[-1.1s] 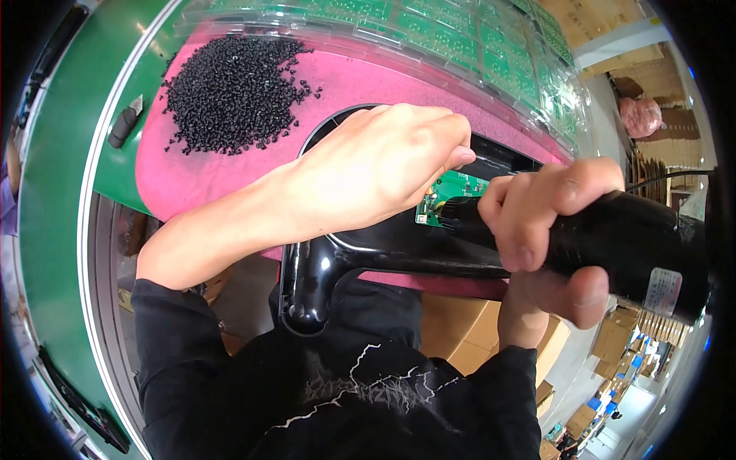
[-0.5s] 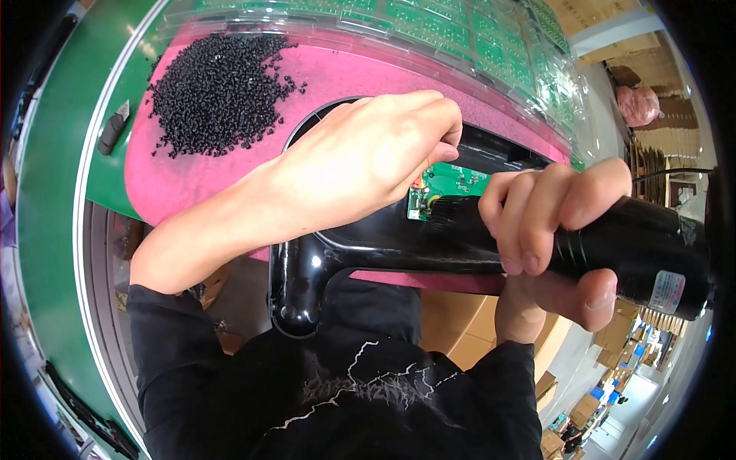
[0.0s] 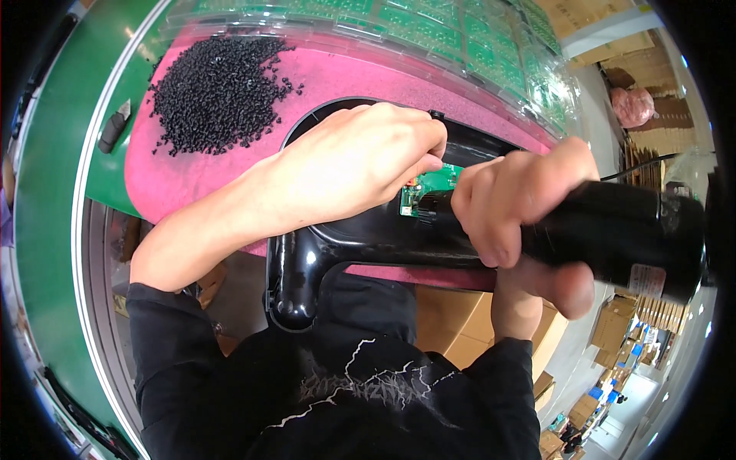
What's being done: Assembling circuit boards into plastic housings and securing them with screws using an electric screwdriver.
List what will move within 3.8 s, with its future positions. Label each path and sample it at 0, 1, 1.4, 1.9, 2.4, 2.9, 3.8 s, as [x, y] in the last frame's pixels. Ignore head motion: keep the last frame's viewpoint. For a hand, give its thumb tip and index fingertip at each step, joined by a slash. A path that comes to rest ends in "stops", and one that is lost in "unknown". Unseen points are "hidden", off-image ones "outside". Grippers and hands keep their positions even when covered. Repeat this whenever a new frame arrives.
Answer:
black plastic housing with green circuit board: [428, 232] [428, 232] [428, 232] [469, 220] [485, 220] [502, 225] [30, 238]
black electric screwdriver: [563, 228] [604, 239] [597, 226] [568, 166] [555, 139] stops
left hand: [431, 166]/[427, 150] [442, 254]/[435, 112] [423, 108]/[435, 71] [399, 137]/[398, 110] [392, 134]/[384, 116] [224, 257]/[225, 237] [25, 211]/[34, 213]
right hand: [575, 299]/[530, 171] [641, 284]/[627, 199] [639, 240]/[600, 182] [623, 156]/[603, 143] [631, 363]/[692, 317] [607, 396]/[635, 392] outside

